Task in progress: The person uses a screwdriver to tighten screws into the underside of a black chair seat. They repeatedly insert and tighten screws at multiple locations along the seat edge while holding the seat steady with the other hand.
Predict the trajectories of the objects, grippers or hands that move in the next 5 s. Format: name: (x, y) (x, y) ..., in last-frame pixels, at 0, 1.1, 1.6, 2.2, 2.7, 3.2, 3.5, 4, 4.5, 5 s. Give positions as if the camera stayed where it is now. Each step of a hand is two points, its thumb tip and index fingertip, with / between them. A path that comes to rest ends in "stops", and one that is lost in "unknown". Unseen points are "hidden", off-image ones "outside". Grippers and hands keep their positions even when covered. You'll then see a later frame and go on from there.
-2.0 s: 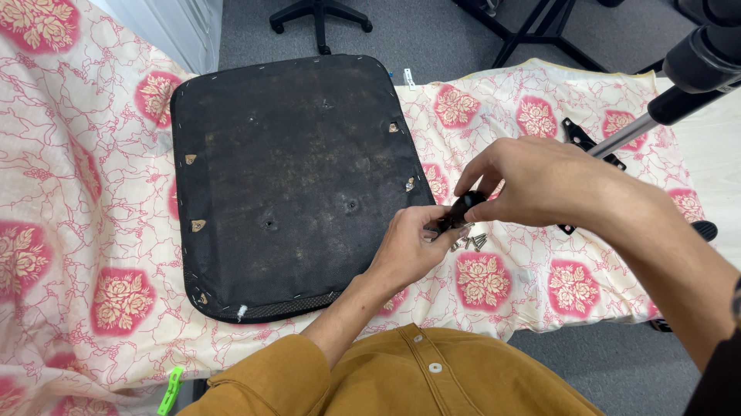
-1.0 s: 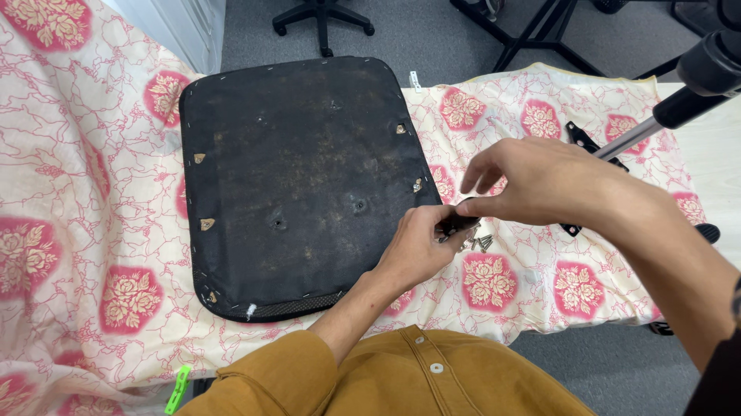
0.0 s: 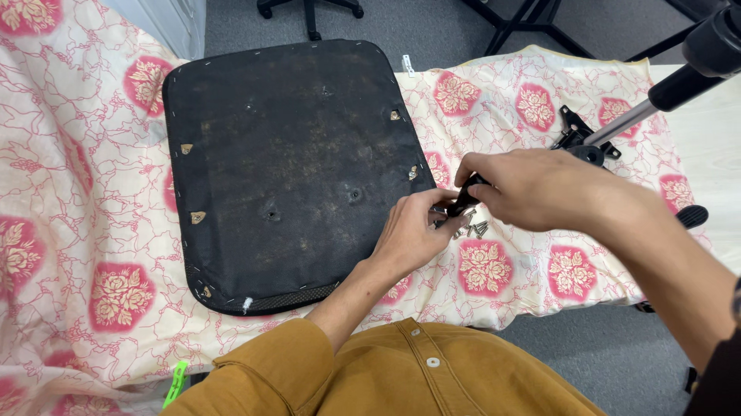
black-handled screwdriver: (463, 200) (450, 215) (452, 212) (461, 209) (455, 217) (460, 211) (454, 214) (447, 221) (451, 208) (456, 201)
left hand: (468, 219)/(462, 196) (463, 229)/(452, 219) (464, 224)/(455, 213) (456, 232)/(454, 223) (459, 231)/(450, 215) (452, 233)/(450, 224) (452, 231)/(444, 226) (451, 230)/(439, 224) (459, 220)/(445, 222) (461, 220)/(453, 216)
right hand: (469, 191)/(466, 183) (453, 205)/(474, 205) (460, 208)/(456, 203) (456, 224)/(475, 210) (468, 227)/(468, 214) (465, 232)/(479, 212) (472, 225)/(461, 210) (454, 202)/(462, 207) (462, 205)/(455, 199) (463, 207)/(463, 189)

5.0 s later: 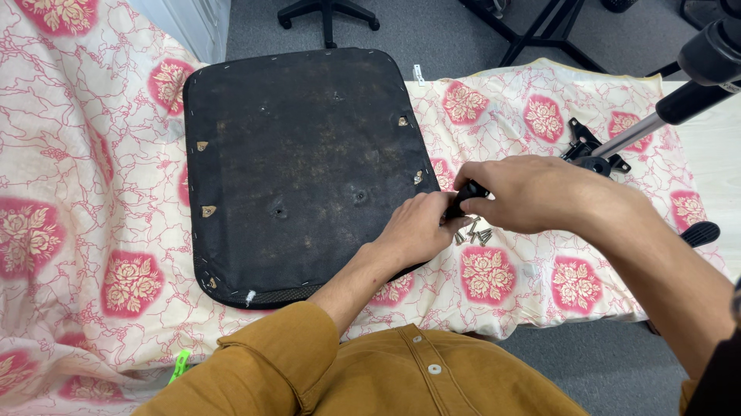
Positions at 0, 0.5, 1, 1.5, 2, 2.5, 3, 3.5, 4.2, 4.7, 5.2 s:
black-handled screwdriver: (461, 201) (457, 200) (466, 199) (469, 205) (461, 202) (471, 208) (463, 215) (470, 207) (473, 211) (454, 221) (453, 223)
left hand: (465, 221)/(458, 217) (462, 214)/(455, 201) (469, 219)/(462, 208) (473, 222)/(460, 207) (466, 217)/(464, 212) (481, 223)/(464, 219) (467, 230)/(456, 228) (474, 231)/(465, 224) (468, 232)/(455, 233) (469, 229)/(452, 228) (463, 233)/(448, 240)
right hand: (466, 205)/(468, 190) (458, 178)/(487, 193) (443, 144)/(436, 177) (504, 115)/(471, 188) (473, 157)/(467, 180) (483, 107)/(484, 184) (495, 133)/(470, 186) (450, 138)/(468, 200) (451, 154)/(460, 196) (452, 141)/(455, 193) (434, 148)/(447, 207)

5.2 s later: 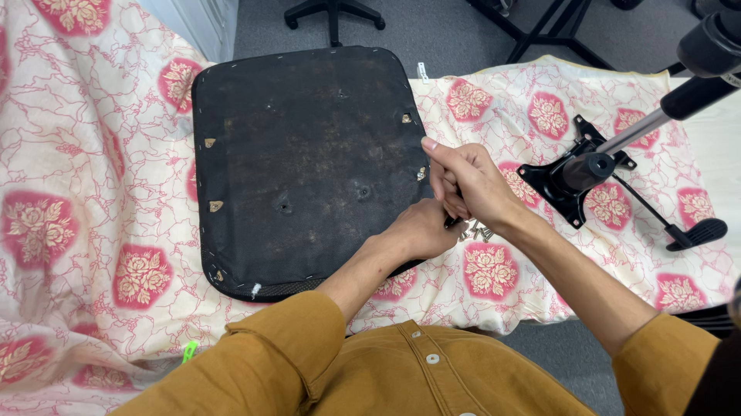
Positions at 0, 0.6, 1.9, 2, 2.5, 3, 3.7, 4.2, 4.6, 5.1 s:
black-handled screwdriver: (452, 217) (452, 213) (458, 209) (459, 210) (453, 210) (453, 208) (467, 197) (458, 205) stops
left hand: (462, 229)/(448, 236) (463, 222)/(457, 214) (472, 221)/(466, 212) (469, 225)/(458, 220) (470, 221)/(462, 219) (467, 220)/(463, 217) (473, 217)/(467, 215) (472, 217)/(463, 212) (470, 221)/(464, 216) (470, 219)/(459, 208)
right hand: (432, 142)/(445, 200) (447, 136)/(450, 187) (454, 122)/(444, 174) (454, 122)/(444, 174) (453, 126)/(442, 175) (444, 125)/(437, 174) (467, 132)/(450, 176) (472, 119)/(448, 165) (446, 122)/(430, 171) (450, 119)/(428, 167)

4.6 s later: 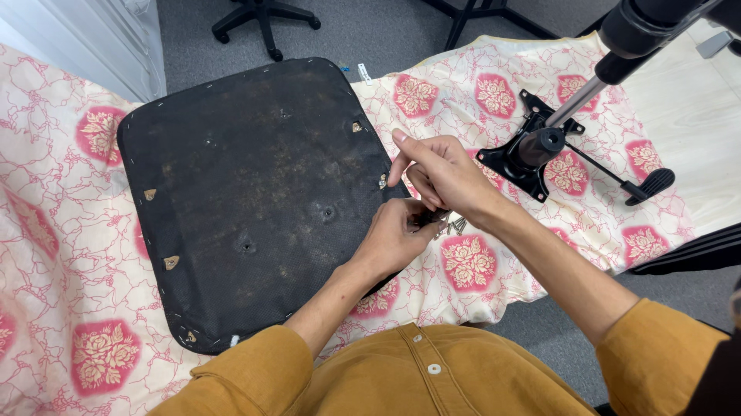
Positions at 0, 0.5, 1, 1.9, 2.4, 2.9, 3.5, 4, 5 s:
right hand: (401, 136)/(395, 186) (404, 132)/(393, 183) (414, 134)/(407, 175) (402, 141)/(403, 183) (384, 157)/(393, 201) (398, 143)/(397, 187) (388, 148)/(393, 186) (388, 156)/(392, 191) (417, 123)/(404, 169)

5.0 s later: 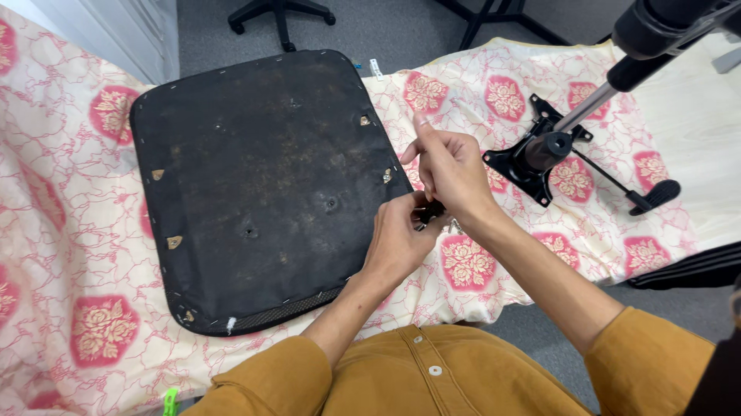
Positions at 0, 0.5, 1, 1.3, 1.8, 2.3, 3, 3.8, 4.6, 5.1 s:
left hand: (449, 217)/(438, 205) (447, 219)/(432, 205) (451, 218)/(435, 204) (450, 221)/(439, 212) (446, 218)/(441, 204) (446, 216)/(441, 209) (444, 215)/(439, 204) (443, 221)/(436, 214) stops
right hand: (422, 119)/(408, 165) (426, 119)/(411, 168) (416, 128)/(408, 174) (397, 147)/(401, 186) (406, 137)/(410, 180) (399, 135)/(403, 175) (400, 142)/(402, 184) (419, 125)/(417, 168) (425, 128)/(420, 173) (409, 130)/(404, 177)

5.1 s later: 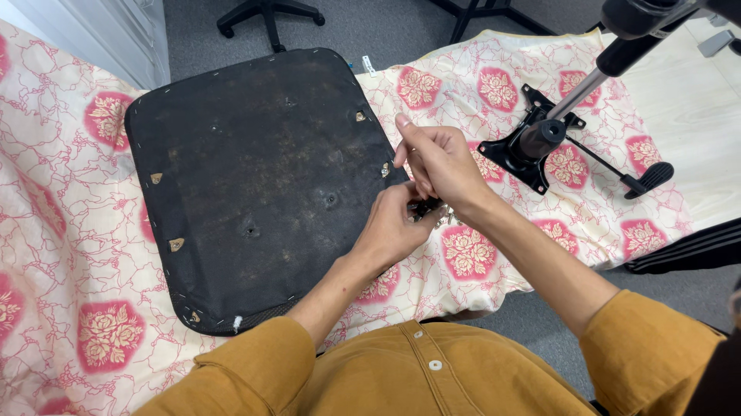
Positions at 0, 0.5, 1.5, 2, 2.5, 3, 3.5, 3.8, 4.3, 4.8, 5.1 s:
left hand: (443, 212)/(433, 206) (445, 218)/(433, 213) (440, 211)/(428, 207) (444, 212)/(425, 198) (444, 208)/(438, 202) (444, 209)/(436, 201) (447, 209)/(429, 194) (441, 210)/(429, 197) (440, 208)/(429, 196) (444, 211)/(437, 199) (451, 214)/(427, 190)
right hand: (404, 119)/(399, 166) (399, 130)/(399, 174) (404, 125)/(400, 169) (413, 120)/(407, 165) (401, 130)/(400, 171) (397, 122)/(396, 163) (407, 117)/(401, 160) (408, 116)/(404, 157) (410, 117)/(400, 161) (397, 137)/(400, 175) (427, 105)/(419, 151)

